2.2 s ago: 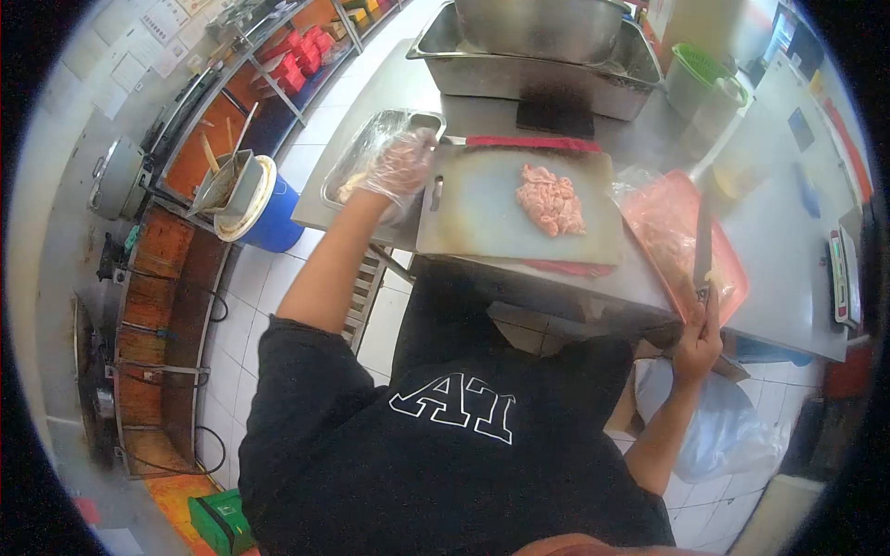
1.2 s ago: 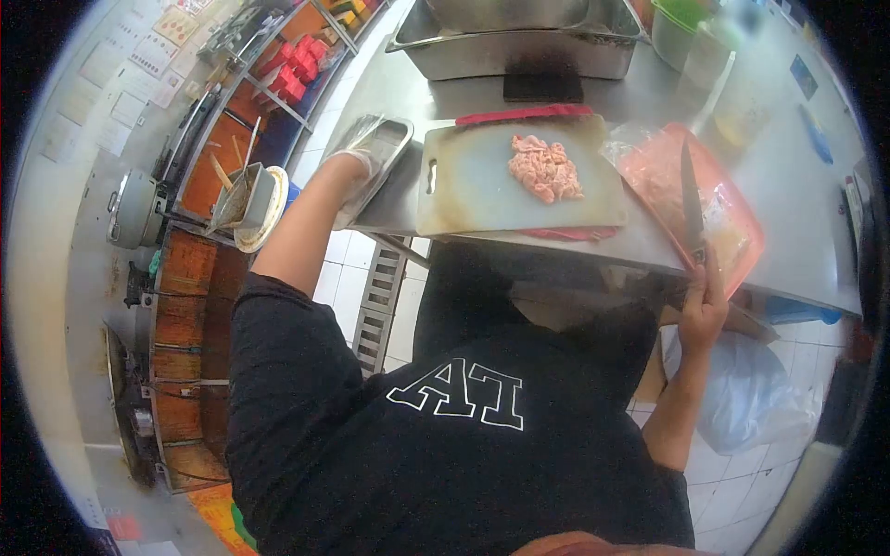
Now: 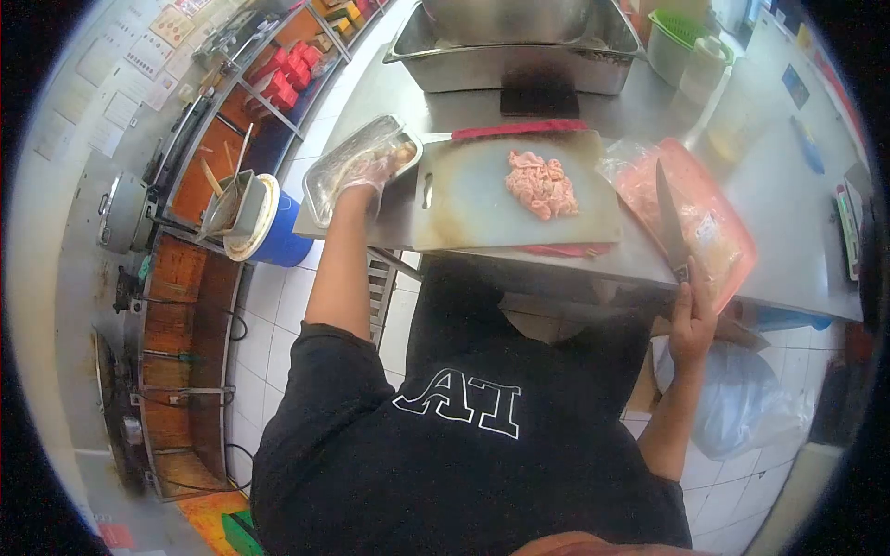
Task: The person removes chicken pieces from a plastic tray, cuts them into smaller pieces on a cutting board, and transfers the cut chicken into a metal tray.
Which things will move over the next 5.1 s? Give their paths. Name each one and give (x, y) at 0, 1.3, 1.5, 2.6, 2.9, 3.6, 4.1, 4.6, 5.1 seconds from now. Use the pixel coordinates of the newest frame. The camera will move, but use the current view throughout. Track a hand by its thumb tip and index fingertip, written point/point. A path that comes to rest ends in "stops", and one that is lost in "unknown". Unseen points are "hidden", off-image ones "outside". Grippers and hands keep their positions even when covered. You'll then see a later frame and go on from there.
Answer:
kitchen knife: (672, 231) (651, 229) (657, 231) (646, 228) (645, 229) (647, 231) (641, 234) (626, 220) (635, 195)
handful of cut chicken pieces: (540, 181) (537, 168) (507, 140) (387, 158) stops
handful of cut chicken pieces: hidden (463, 204) (463, 204) (463, 204) (463, 204) (463, 204) (463, 204) (497, 202) (522, 198)
left hand: (384, 161)/(375, 154) (542, 205)/(545, 177) (526, 147)/(525, 137) (385, 171)/(391, 160) (372, 171)/(365, 157) (365, 149)/(358, 143) (393, 163)/(381, 149) (520, 206)/(507, 200) (540, 212)/(524, 202)
right hand: (687, 285)/(690, 258) (672, 286)/(675, 258) (675, 288)/(677, 266) (666, 279)/(666, 253) (668, 282)/(667, 256) (670, 285)/(671, 259) (665, 287)/(668, 262) (653, 276)/(653, 251) (664, 252)/(664, 224)

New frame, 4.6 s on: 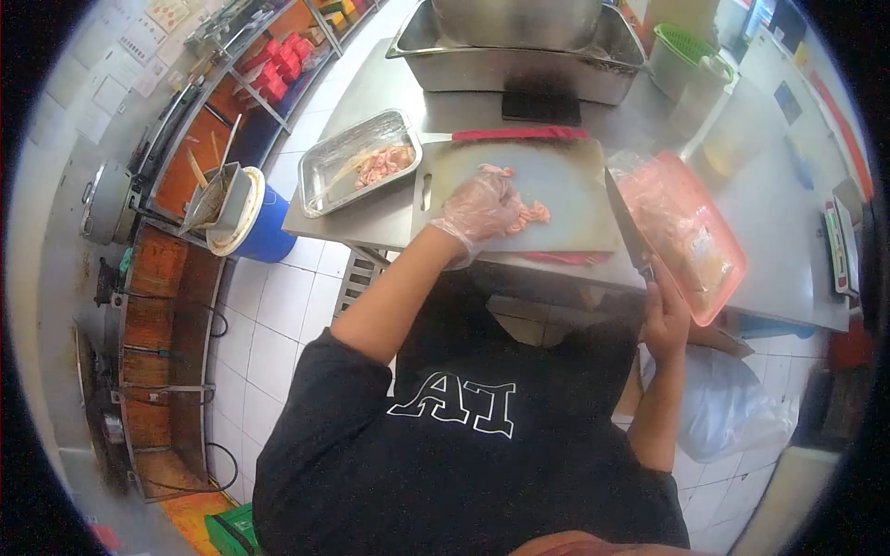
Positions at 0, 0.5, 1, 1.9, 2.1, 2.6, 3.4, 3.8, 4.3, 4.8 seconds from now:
kitchen knife: (627, 231) (638, 207) (625, 167) (615, 173) (614, 173) (615, 172) (607, 174) (615, 175) (742, 208) (786, 295)
handful of cut chicken pieces: (520, 211) (542, 208) (517, 205) (378, 157) stops
left hand: (523, 212)/(509, 205) (544, 219)/(526, 208) (518, 203)/(516, 205) (388, 164)/(386, 156) (384, 164)/(387, 158) (389, 156)/(389, 141) (397, 147)/(396, 146) (415, 141)/(414, 135) (647, 204)/(652, 206) (657, 197)/(649, 185)
right hand: (652, 286)/(652, 262) (664, 263)/(664, 236) (645, 228)/(643, 204) (642, 230)/(640, 205) (641, 232)/(641, 210) (641, 232)/(639, 207) (633, 230)/(633, 204) (641, 233)/(645, 209) (722, 276)/(729, 251) (759, 337)/(769, 320)

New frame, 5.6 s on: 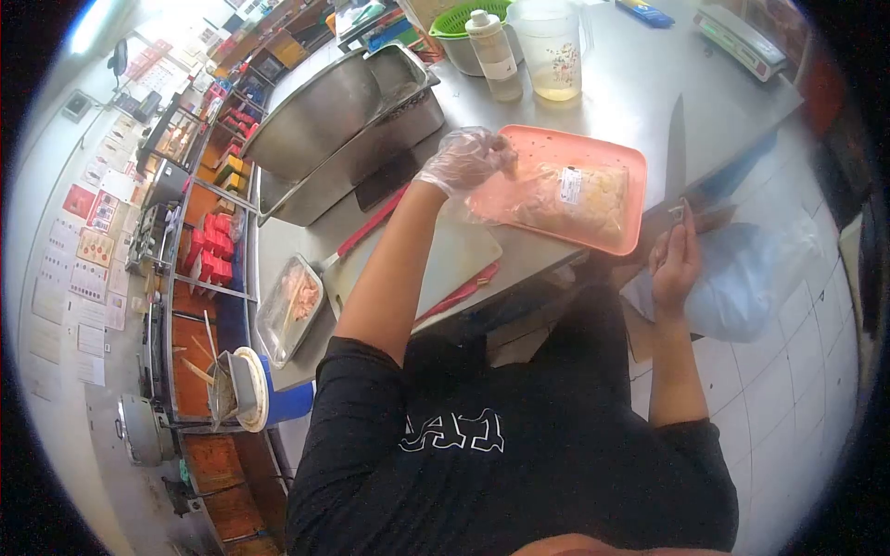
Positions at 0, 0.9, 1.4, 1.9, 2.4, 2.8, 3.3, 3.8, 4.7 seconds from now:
kitchen knife: (676, 164) (591, 171) (450, 253) (450, 247) (414, 260) (452, 225) (424, 271) (437, 250) (419, 266)
small raw chicken strip: (506, 163) (401, 266) (397, 275) (399, 268) (395, 272) (386, 249) (405, 267) (416, 271) (429, 258)
left hand: (510, 163)/(505, 163) (386, 254)/(383, 236) (386, 269)/(375, 266) (384, 261)/(389, 253) (393, 273)/(386, 276) (372, 246)/(392, 249) (383, 273)/(382, 268) (407, 295)/(400, 289) (418, 275)/(413, 273)
right hand: (681, 226)/(682, 200) (618, 235)/(619, 206) (508, 279)/(495, 253) (500, 276)/(490, 250) (452, 283)/(448, 265) (494, 254)/(486, 225) (459, 292)/(458, 275) (474, 276)/(467, 250) (461, 291)/(453, 266)

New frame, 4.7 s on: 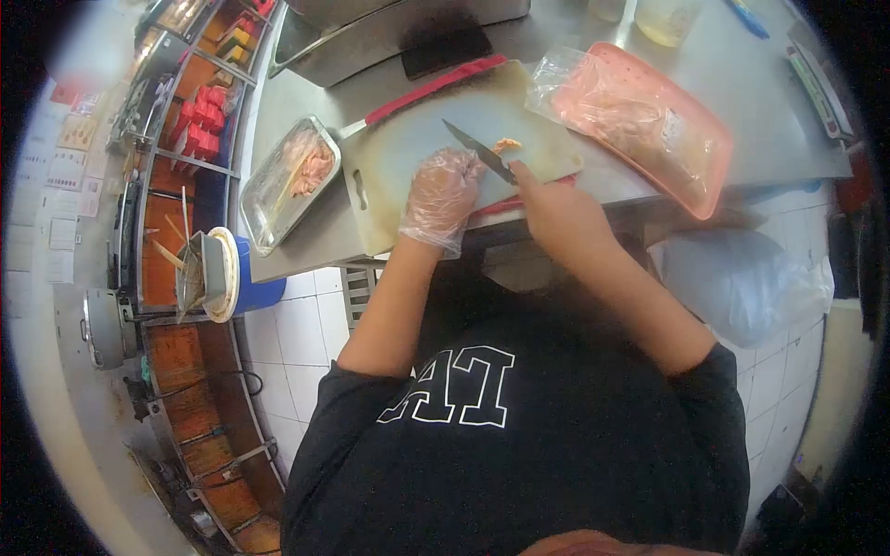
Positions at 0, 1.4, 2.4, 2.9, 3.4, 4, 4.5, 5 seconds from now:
kitchen knife: (485, 154) (668, 123) (750, 87) stops
small raw chicken strip: (498, 149) (367, 131) hidden hidden hidden hidden hidden hidden
large raw chicken piece: hidden hidden hidden hidden (621, 93) (676, 54) (475, 152) (462, 139)
left hand: (480, 165)/(470, 161) (396, 142)/(394, 141) (572, 101)/(580, 94) (606, 88)/(602, 87) (623, 102)/(608, 92) (650, 27)/(650, 20) (431, 120)/(414, 102) (449, 116)/(439, 124)
right hand: (532, 197)/(525, 166) (693, 180)/(692, 155) (747, 120)/(749, 111) (755, 120)/(754, 110) (756, 122)/(756, 110) (757, 122)/(756, 110) (753, 120)/(753, 111) (752, 126)/(759, 113)

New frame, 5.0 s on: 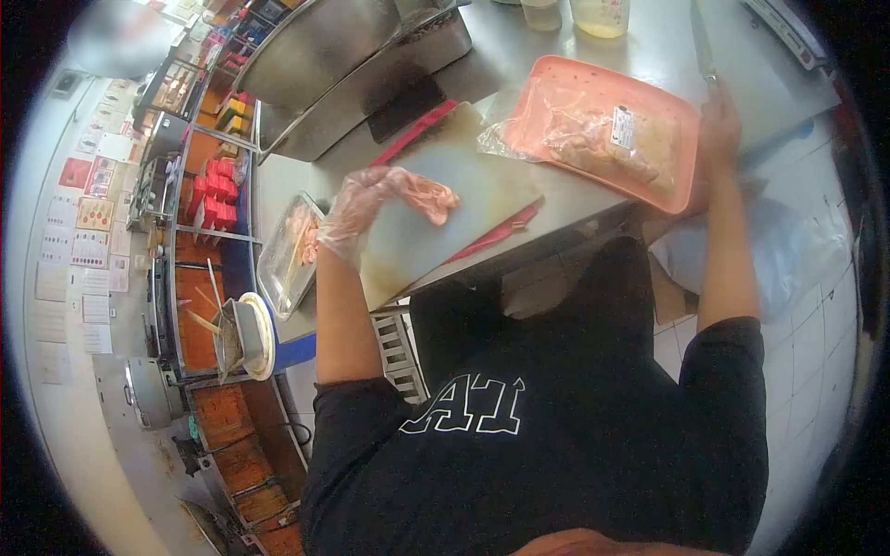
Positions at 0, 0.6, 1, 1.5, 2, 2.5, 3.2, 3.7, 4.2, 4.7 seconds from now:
kitchen knife: (702, 49) (704, 51) (699, 46) (657, 28) (457, 184) (445, 190) (430, 181) (465, 221) (425, 191) (468, 219)
large raw chicken piece: (424, 195) (406, 152) (409, 205) (427, 180) (421, 202) (437, 192) (437, 191) (439, 205) (436, 205) (443, 205)
left hand: (405, 178)/(402, 185) (388, 131)/(400, 136) (417, 170)/(410, 168) (401, 164)/(406, 164) (443, 209)/(444, 179) (441, 207)/(439, 192) (449, 195)/(444, 186) (426, 198)/(426, 197) (429, 203)/(432, 205) (424, 206)/(417, 196)
right hand: (712, 92)/(717, 74) (714, 89)/(714, 78) (709, 88)/(712, 77) (681, 102)/(683, 76) (500, 209)/(492, 186) (486, 217)/(479, 191) (476, 210)/(463, 181) (517, 256)/(503, 222) (477, 220)/(456, 189) (525, 240)/(506, 212)

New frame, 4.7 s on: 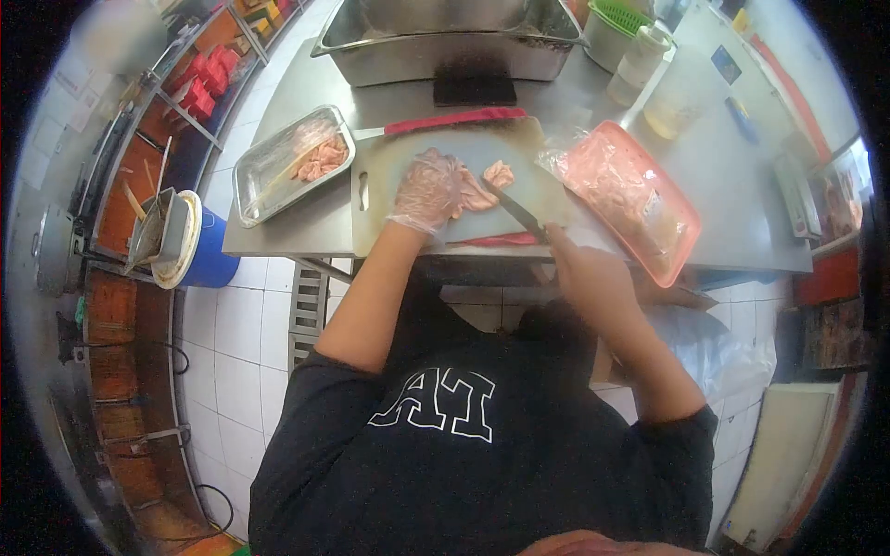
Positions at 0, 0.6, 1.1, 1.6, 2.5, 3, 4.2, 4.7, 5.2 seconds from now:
kitchen knife: (517, 213) (548, 176) (535, 186) (546, 178) (566, 187) (533, 188) (495, 180) (527, 218) (546, 183)
large raw chicken piece: (473, 192) (460, 162) (443, 202) (429, 203) (474, 158) (479, 196) (497, 198) (482, 202) (476, 200)
small chicken trimming: (498, 174) (515, 157) (519, 153) (527, 146) (524, 153) stops
left hand: (456, 183)/(453, 171) (482, 131)/(478, 136) (434, 160)/(425, 163) (398, 199)/(385, 194) (487, 106)/(484, 116) (433, 200)/(421, 188) (497, 199)/(490, 197) (470, 187)/(453, 177) (463, 163)/(453, 164)
right hand: (561, 254)/(553, 224) (577, 220)/(577, 196) (565, 230)/(566, 199) (566, 212)/(567, 189) (593, 235)/(595, 210) (560, 237)/(559, 210) (533, 241)/(525, 199) (575, 275)/(566, 236) (571, 227)/(570, 199)

